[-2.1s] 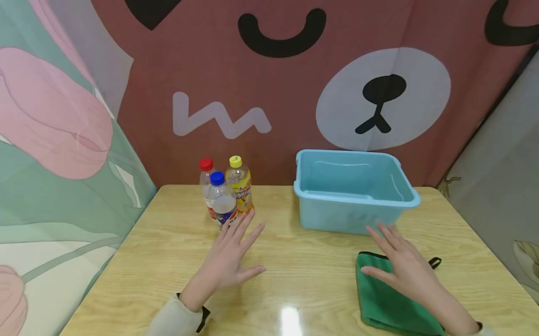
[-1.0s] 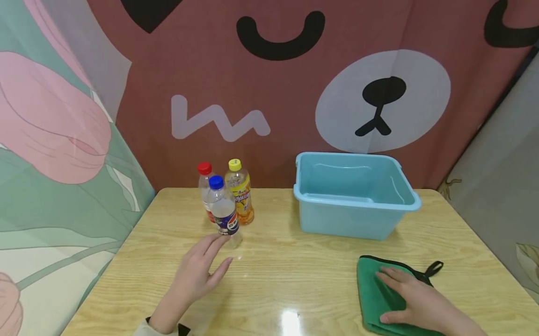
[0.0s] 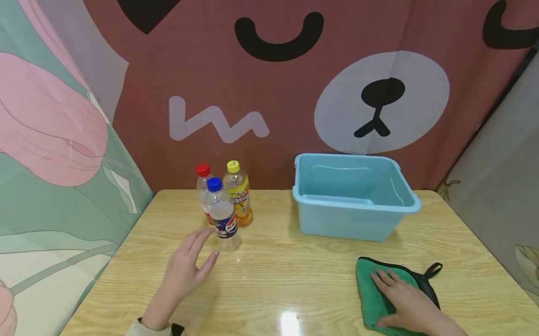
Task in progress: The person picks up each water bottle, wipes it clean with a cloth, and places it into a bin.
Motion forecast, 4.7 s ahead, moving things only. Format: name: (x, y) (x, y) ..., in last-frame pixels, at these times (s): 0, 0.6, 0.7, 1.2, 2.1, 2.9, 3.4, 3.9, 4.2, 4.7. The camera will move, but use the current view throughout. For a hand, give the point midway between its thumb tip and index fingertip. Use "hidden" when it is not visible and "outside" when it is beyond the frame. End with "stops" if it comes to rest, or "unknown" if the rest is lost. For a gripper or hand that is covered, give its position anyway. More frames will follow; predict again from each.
blue-capped Pepsi bottle: (221, 213) (221, 213) (221, 213) (222, 213) (224, 214) (239, 224) (253, 229) (270, 236) (281, 241) (288, 244)
green cloth with black trim: (396, 298) (395, 293) (395, 293) (392, 288) (384, 275) (379, 270) (373, 264) (366, 253) (361, 248) (346, 243)
left hand: (217, 239) (209, 217) (210, 214) (216, 204) (222, 200) (238, 210) (249, 217) (266, 223) (279, 228) (288, 230)
right hand: (376, 301) (382, 289) (384, 288) (380, 277) (382, 265) (380, 261) (374, 256) (370, 250) (366, 243) (352, 237)

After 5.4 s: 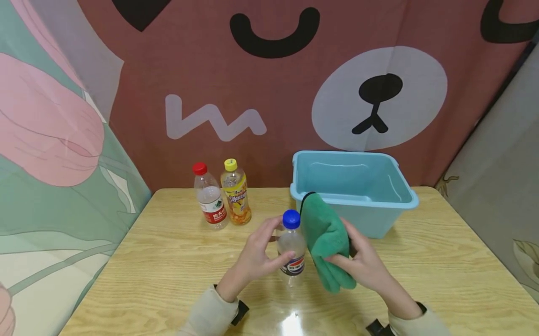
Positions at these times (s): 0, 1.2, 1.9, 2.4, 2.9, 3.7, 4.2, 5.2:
green cloth with black trim: (326, 241) (317, 261) (320, 268) (327, 257) (325, 248) (316, 253) (317, 256) (324, 269)
right hand: (329, 235) (311, 249) (313, 255) (326, 248) (325, 236) (302, 237) (303, 238) (313, 247)

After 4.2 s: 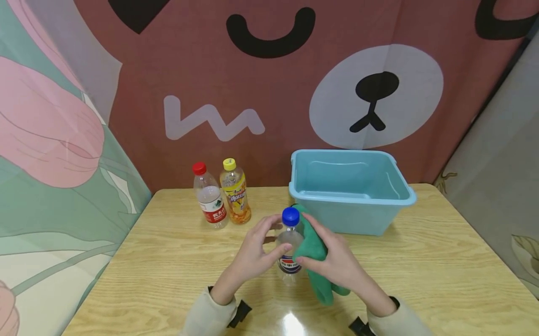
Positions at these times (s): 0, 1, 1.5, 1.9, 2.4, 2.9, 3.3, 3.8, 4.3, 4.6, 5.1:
green cloth with black trim: (315, 253) (323, 266) (327, 255) (324, 250) (319, 252) (319, 259) (320, 266) (321, 273) (325, 271) (332, 262) (336, 250)
right hand: (301, 236) (311, 244) (317, 234) (313, 229) (303, 234) (303, 236) (304, 242) (303, 249) (310, 248) (320, 241) (328, 231)

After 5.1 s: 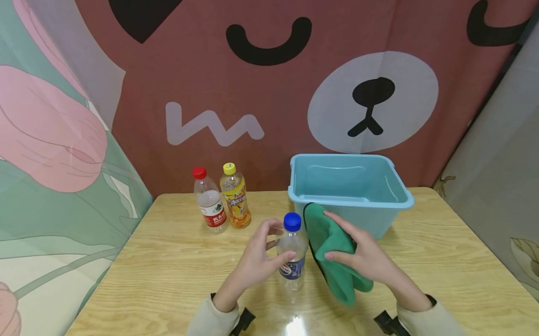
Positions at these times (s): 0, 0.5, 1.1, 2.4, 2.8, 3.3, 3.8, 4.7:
green cloth with black trim: (334, 252) (327, 248) (323, 249) (321, 256) (321, 262) (322, 273) (326, 273) (330, 252)
right hand: (326, 233) (317, 229) (308, 230) (304, 235) (306, 240) (304, 248) (310, 246) (316, 230)

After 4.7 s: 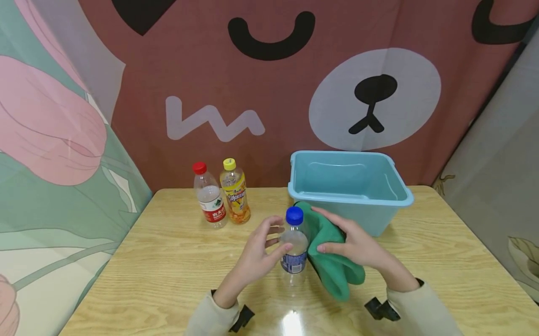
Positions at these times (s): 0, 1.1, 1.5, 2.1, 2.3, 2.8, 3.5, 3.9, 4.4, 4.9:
green cloth with black trim: (329, 249) (324, 248) (323, 250) (323, 256) (323, 258) (325, 267) (327, 268) (331, 261) (332, 251) (329, 245)
right hand: (316, 227) (303, 227) (305, 229) (308, 232) (308, 234) (306, 243) (309, 241) (315, 237) (319, 229) (316, 224)

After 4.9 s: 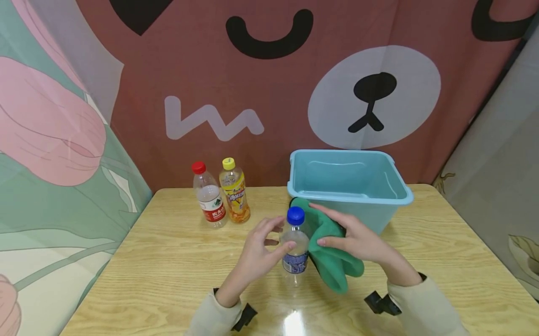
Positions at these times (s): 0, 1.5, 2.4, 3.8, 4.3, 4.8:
green cloth with black trim: (328, 245) (323, 268) (364, 265) (377, 289) (371, 291) (371, 291)
right hand: (315, 223) (308, 242) (359, 241) (356, 265) (376, 241) (413, 210)

